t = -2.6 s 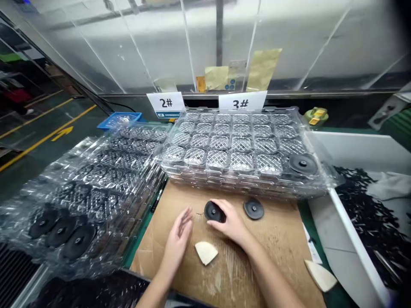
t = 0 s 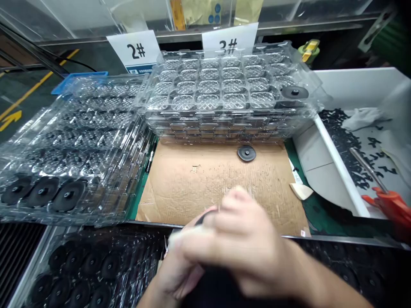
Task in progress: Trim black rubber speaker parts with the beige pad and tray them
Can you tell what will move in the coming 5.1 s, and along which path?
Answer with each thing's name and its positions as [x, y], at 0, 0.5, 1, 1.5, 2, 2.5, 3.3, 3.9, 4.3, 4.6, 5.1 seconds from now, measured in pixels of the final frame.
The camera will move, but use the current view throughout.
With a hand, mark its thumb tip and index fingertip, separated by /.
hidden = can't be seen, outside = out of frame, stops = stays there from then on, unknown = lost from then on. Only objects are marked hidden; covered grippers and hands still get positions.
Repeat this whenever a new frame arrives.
black rubber speaker part: hidden [192, 228] [189, 228] [186, 229] [201, 231] [206, 235] [198, 228] [193, 231] [194, 233] [194, 234] [184, 211]
beige wedge-shaped pad: [179, 239] [217, 202] [169, 215] [214, 204] [250, 204] [192, 219] [243, 213] [213, 240] [184, 230] [214, 184] [173, 218]
right hand: [212, 234]/[193, 230] [218, 207]/[210, 198] [185, 234]/[170, 218] [221, 207]/[208, 196] [247, 212]/[238, 195] [222, 228]/[195, 223] [241, 222]/[233, 195] [223, 247]/[199, 234] [193, 240]/[177, 235] [214, 188]/[205, 178] [183, 233]/[167, 215]

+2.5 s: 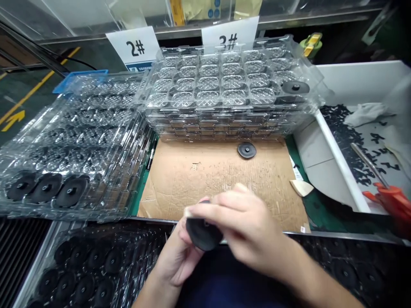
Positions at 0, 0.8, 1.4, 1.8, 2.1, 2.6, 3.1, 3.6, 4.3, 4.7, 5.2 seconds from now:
black rubber speaker part: [205, 228] [197, 222] [192, 225] [193, 227] [193, 228] [184, 206] [166, 217] [178, 215] [205, 213] [80, 307] outside
beige wedge-shaped pad: [191, 213] [244, 207] [213, 234] [183, 225] [215, 180] [174, 212] [206, 220] [209, 194] stops
left hand: [188, 227]/[204, 204] [193, 234]/[192, 197] [178, 240]/[190, 203] unknown
right hand: [221, 221]/[193, 217] [239, 215]/[231, 189] [221, 240]/[198, 227] [191, 232]/[176, 228] [213, 183]/[205, 173] [182, 227]/[166, 209] [202, 222]/[187, 215] [215, 203]/[207, 194] [212, 219]/[207, 219] [190, 236]/[201, 240] [190, 231]/[201, 227]

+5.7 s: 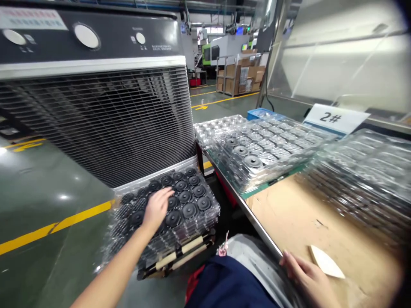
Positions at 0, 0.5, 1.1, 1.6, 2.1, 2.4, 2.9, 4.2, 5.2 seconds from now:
beige wedge-shaped pad: [325, 262] [325, 262] [325, 262] [325, 262] [325, 262] [321, 257] [322, 228] [350, 235] [359, 261]
black rubber speaker part: hidden hidden hidden hidden [360, 276] [299, 220] [316, 218] hidden [359, 257]
left hand: [175, 203]/[176, 195] [318, 226]/[329, 225] [320, 245]/[331, 247] [319, 239]/[332, 234] [333, 275]/[357, 260] [297, 218]/[295, 212] [319, 217]/[318, 214] unknown
right hand: [284, 254]/[281, 268] outside/[397, 284] unknown

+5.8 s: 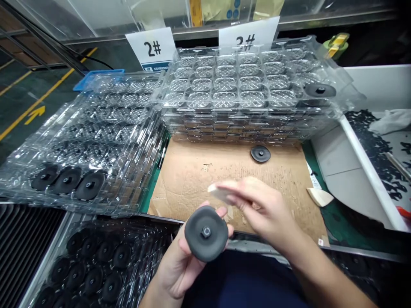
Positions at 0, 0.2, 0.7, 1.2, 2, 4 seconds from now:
beige wedge-shaped pad: [220, 193] [220, 201] [218, 224] [176, 230] [195, 247] [214, 201]
black rubber speaker part: [206, 233] [201, 233] [203, 245] [206, 257] [194, 223] [202, 226]
left hand: [188, 237]/[206, 205] [179, 238]/[199, 209] unknown
right hand: [235, 200]/[218, 193] [232, 217]/[222, 211] [226, 227]/[201, 224] [207, 240]/[181, 234] [200, 245]/[179, 236] [223, 207]/[205, 202]

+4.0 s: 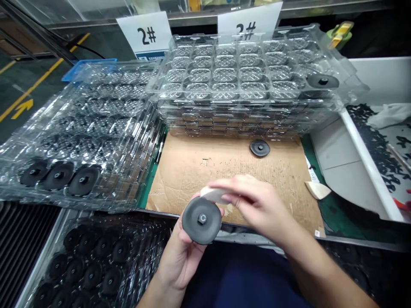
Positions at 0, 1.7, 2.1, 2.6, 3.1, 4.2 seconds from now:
beige wedge-shaped pad: [215, 194] [207, 200] [236, 193] [230, 199] [219, 209] [188, 233]
black rubber speaker part: [202, 220] [219, 236] [211, 228] [206, 221] [211, 220] [197, 218]
left hand: [184, 234]/[199, 200] [204, 246]/[221, 204] [187, 235]/[207, 199] [180, 227]/[202, 197] [198, 224]/[206, 196] [188, 242]/[206, 201]
right hand: [223, 201]/[205, 195] [234, 220]/[205, 209] [241, 192]/[231, 183] [234, 197]/[224, 188] [238, 223]/[223, 198] [208, 247]/[182, 246]

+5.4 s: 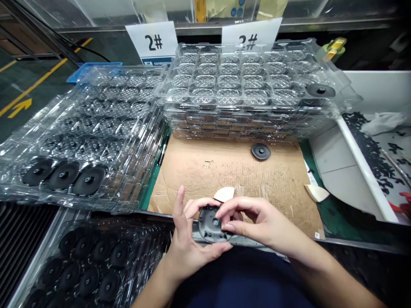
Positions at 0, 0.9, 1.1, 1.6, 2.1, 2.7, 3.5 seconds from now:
black rubber speaker part: [215, 223] [226, 225] [229, 221] [237, 221] [241, 222] [238, 229] [238, 233]
left hand: [223, 243]/[178, 184] [239, 262]/[205, 182] [241, 254]/[208, 181] [252, 257]/[220, 179] [256, 260]/[223, 180] [255, 269]/[227, 186] [254, 277]/[228, 189]
right hand: [225, 228]/[217, 220] [240, 238]/[232, 226] [249, 230]/[244, 218] [250, 232]/[243, 223] [252, 234]/[251, 226] [251, 242]/[245, 234] [249, 247]/[247, 246]

